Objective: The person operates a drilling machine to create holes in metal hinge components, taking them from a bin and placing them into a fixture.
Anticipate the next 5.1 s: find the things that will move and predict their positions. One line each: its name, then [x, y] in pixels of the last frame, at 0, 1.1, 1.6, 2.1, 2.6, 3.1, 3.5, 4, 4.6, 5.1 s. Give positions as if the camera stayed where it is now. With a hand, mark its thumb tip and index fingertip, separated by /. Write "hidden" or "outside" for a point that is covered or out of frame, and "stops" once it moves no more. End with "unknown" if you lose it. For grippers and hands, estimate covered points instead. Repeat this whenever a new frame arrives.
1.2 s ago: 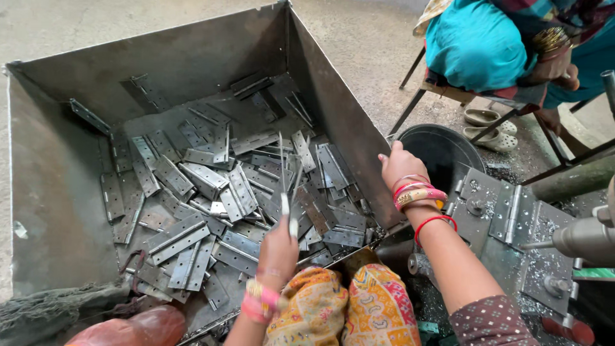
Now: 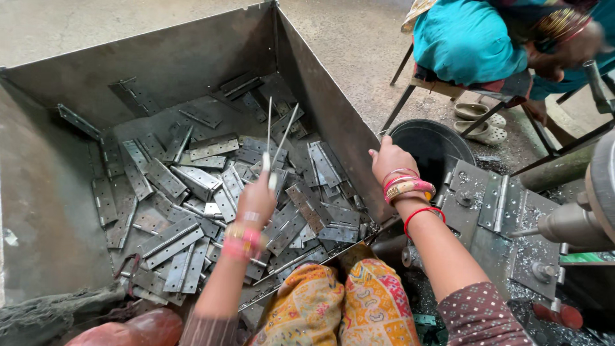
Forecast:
long metal tongs: [274, 149] [231, 205] [357, 174] [379, 154] stops
steel butt hinge: hidden hidden hidden hidden [304, 191] [303, 192] [353, 189] [423, 217] [474, 259] [465, 239]
bent steel lever handle: [409, 257] [409, 257] [409, 257] [409, 257] [409, 257] [409, 257] [409, 257] [409, 257] [479, 300] [453, 286]
left hand: [269, 188]/[267, 177] [249, 269]/[241, 243] [363, 186]/[362, 178] [353, 109]/[361, 117] [291, 214]/[296, 198] [276, 207]/[282, 199] [324, 201]/[326, 193] [396, 237]/[398, 223] [471, 285]/[459, 250] [455, 263]/[451, 246]
right hand: [372, 151]/[387, 148] [373, 154]/[389, 145] [365, 329]/[369, 303] outside outside outside outside outside outside [460, 313]/[479, 318]

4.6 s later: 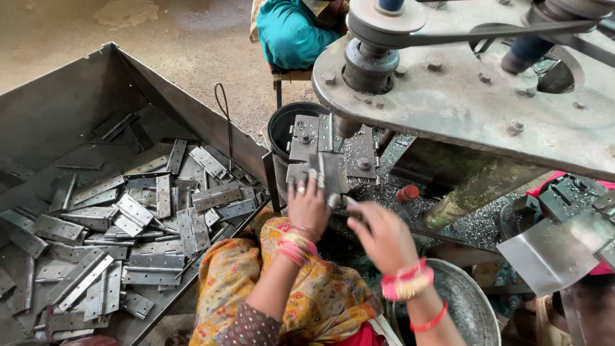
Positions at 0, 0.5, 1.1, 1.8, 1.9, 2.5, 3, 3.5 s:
steel butt hinge: [330, 175] [332, 168] [334, 161] [329, 141] [328, 140] [329, 137] [336, 181] [328, 179]
bent steel lever handle: [356, 207] [355, 213] [356, 220] [354, 225] [353, 240] [353, 244] [362, 227] [362, 227]
left hand: [334, 193]/[319, 173] [330, 188]/[326, 178] [330, 188]/[325, 177] [331, 167]/[327, 162] [330, 168]/[326, 163] [328, 160]/[325, 154] [333, 207]/[330, 193] [338, 175]/[338, 162]
right hand: [354, 225]/[355, 212] [348, 223]/[366, 221] [354, 238]/[368, 231] [351, 245]/[367, 238] [350, 256]/[365, 249] [350, 260]/[367, 256] [366, 206]/[384, 194] [369, 210]/[386, 201]

